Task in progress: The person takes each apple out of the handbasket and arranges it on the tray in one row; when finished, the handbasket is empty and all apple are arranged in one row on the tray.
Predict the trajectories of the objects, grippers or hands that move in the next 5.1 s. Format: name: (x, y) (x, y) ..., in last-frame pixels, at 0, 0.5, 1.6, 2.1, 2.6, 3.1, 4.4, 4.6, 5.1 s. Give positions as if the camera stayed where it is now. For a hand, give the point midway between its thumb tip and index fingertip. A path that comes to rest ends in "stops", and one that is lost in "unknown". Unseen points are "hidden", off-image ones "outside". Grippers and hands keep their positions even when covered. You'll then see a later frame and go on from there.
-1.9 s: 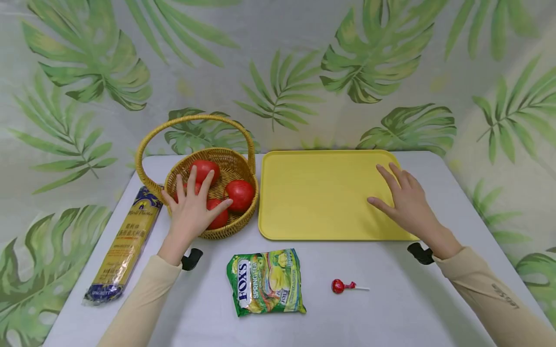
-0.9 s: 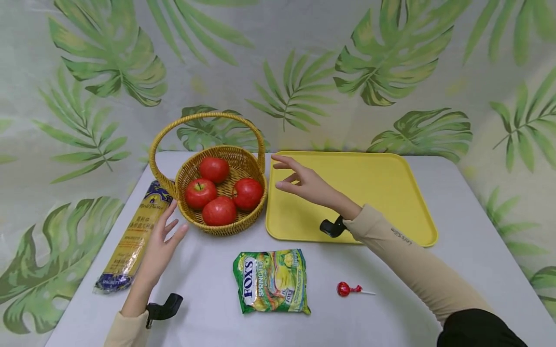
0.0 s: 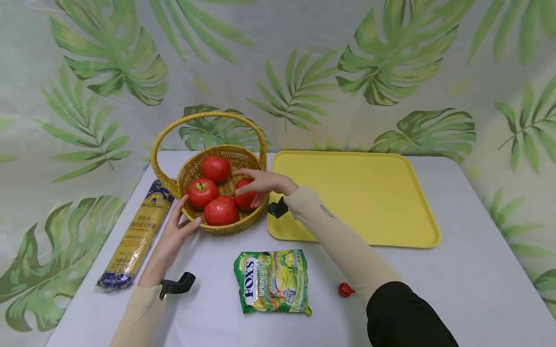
red apple: (246, 194) (246, 195) (248, 182) (282, 174) (301, 181) (297, 189) stops
right hand: (239, 183) (239, 190) (255, 172) (290, 164) (308, 172) (303, 180) (268, 172) (248, 178) (223, 191)

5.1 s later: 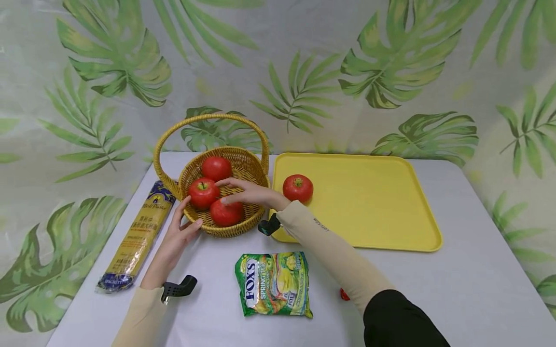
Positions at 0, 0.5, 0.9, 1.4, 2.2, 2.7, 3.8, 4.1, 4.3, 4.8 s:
red apple: (227, 211) (226, 211) (226, 206) (247, 184) (320, 170) (342, 181) (336, 193) stops
right hand: (225, 192) (221, 200) (224, 199) (248, 182) (323, 166) (345, 177) (337, 189) (338, 186) (337, 176) (285, 172)

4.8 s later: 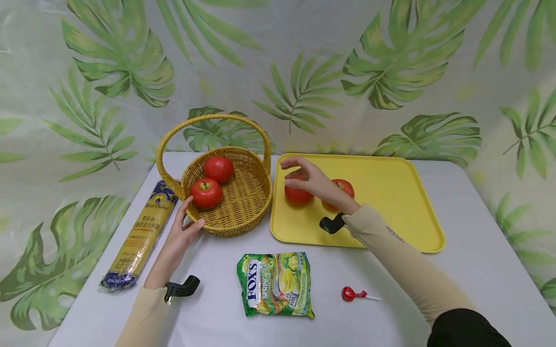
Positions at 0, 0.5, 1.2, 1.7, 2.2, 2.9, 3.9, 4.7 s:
red apple: (206, 194) (206, 194) (206, 193) (206, 196) (208, 202) (233, 193) (335, 174) (381, 199)
right hand: (287, 172) (232, 174) (212, 182) (210, 191) (210, 194) (236, 183) (342, 165) (389, 189)

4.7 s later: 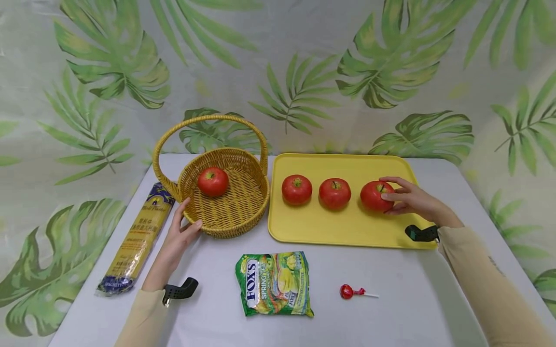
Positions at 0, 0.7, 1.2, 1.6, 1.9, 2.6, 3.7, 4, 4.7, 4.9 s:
red apple: (213, 182) (213, 182) (213, 182) (213, 182) (213, 182) (213, 182) (210, 181) (212, 181) (220, 185) (225, 186)
right hand: (384, 187) (381, 189) (379, 181) (342, 181) (303, 185) (237, 180) (214, 177) (216, 176) (221, 180) (226, 179)

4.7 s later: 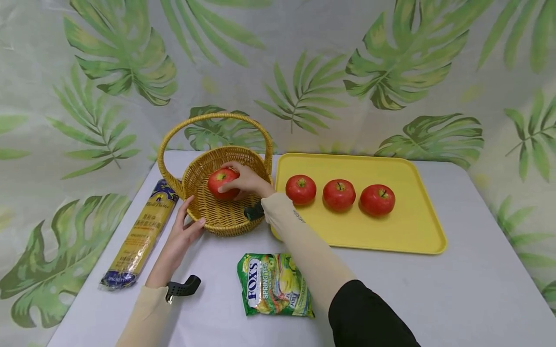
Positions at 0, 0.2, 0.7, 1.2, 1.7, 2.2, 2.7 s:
red apple: (224, 184) (229, 185) (259, 182) (329, 176) (397, 181) (430, 198) (424, 203)
right hand: (225, 178) (230, 178) (263, 175) (334, 169) (403, 173) (436, 190) (430, 196)

